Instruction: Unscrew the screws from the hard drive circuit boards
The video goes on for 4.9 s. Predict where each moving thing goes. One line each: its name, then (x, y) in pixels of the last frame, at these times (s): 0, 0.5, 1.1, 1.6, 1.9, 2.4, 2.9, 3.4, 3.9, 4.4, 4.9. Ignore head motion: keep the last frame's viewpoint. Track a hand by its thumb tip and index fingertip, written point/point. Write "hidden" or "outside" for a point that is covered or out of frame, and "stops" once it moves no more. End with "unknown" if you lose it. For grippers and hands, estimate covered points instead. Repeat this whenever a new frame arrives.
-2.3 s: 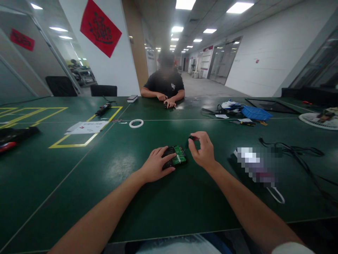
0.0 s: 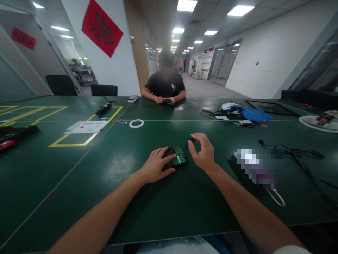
green-handled screwdriver: (191, 141) (189, 140) (192, 143) (216, 142) (250, 166) (192, 138) (197, 139) (189, 142) (189, 142) (190, 142) (196, 143)
right hand: (190, 142)/(192, 136) (188, 143)/(192, 134) (186, 144)/(191, 136) (212, 136)/(215, 134) (245, 155)/(252, 157) (188, 139)/(188, 134) (194, 141)/(195, 129) (187, 145)/(190, 132) (186, 145)/(189, 132) (187, 143)/(190, 133) (192, 139)/(194, 137)

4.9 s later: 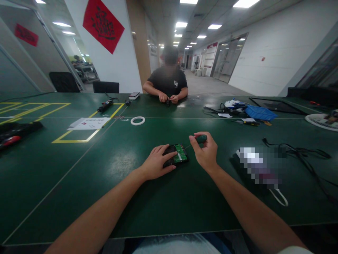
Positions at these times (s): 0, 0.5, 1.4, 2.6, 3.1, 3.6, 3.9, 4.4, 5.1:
green-handled screwdriver: (198, 140) (205, 143) (184, 147) (187, 148) (189, 148) (201, 140) (200, 141) (193, 142) (191, 143)
black hard drive: (174, 155) (171, 156) (167, 146) (168, 147) (172, 147) (176, 148) stops
green circuit board: (180, 154) (178, 156) (175, 150) (175, 150) (173, 153) (176, 153) stops
left hand: (174, 167)/(177, 153) (169, 167)/(172, 144) (174, 161)/(173, 151) (171, 160)/(172, 148) (169, 160)/(166, 141) (172, 161)/(172, 148) stops
right hand: (193, 137)/(195, 134) (201, 142)/(201, 143) (181, 146)/(181, 147) (184, 148)/(181, 144) (186, 148)/(183, 141) (204, 130)/(199, 135) (203, 131)/(199, 138) (199, 133)/(194, 140) (196, 134)/(188, 139)

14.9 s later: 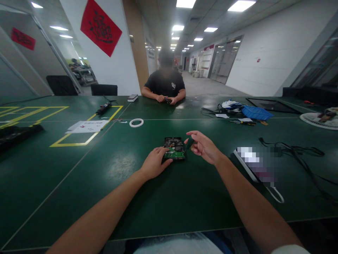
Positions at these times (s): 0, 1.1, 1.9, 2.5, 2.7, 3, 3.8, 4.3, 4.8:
green-handled screwdriver: (189, 145) (198, 153) (190, 166) (190, 166) (190, 166) (190, 166) (188, 163) (187, 162) (188, 170)
black hard drive: (174, 149) (174, 147) (173, 146) (197, 140) (208, 137) (231, 127) (244, 128) (248, 131) (248, 128)
green circuit board: (175, 155) (171, 153) hidden hidden (201, 128) (223, 120) (238, 122) (241, 124) (227, 134)
left hand: (171, 159)/(171, 150) (177, 156)/(168, 136) (172, 155)/(178, 130) (187, 145)/(209, 122) (191, 142)/(207, 120) (196, 157)/(198, 145) (193, 160)/(196, 161) (193, 161)/(195, 163) (192, 185)/(191, 162)
right hand: (192, 135)/(188, 135) (198, 157)/(199, 152) (194, 144)/(197, 148) (202, 126)/(185, 138) (214, 126)/(199, 135) (237, 119)/(224, 125) (250, 123)/(242, 125) (250, 126)/(245, 129) (252, 123)/(245, 124)

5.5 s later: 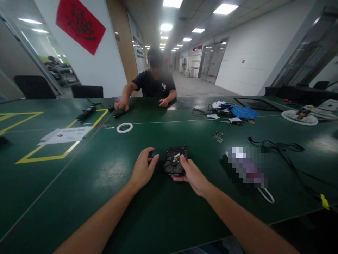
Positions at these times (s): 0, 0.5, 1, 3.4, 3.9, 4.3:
green-handled screwdriver: (151, 155) (146, 154) (148, 156) (136, 164) (146, 170) (148, 172)
black hard drive: (175, 161) (166, 168) stops
green circuit board: (218, 136) (218, 136) (217, 136) hidden (212, 133) hidden
left hand: (158, 155)/(156, 148) (152, 153)/(151, 147) (154, 154)/(154, 148) (146, 160)/(142, 163) (161, 188)/(151, 172) (166, 189)/(155, 176)
right hand: (182, 155)/(178, 158) (205, 147)/(208, 147) (224, 150)/(221, 146) unknown

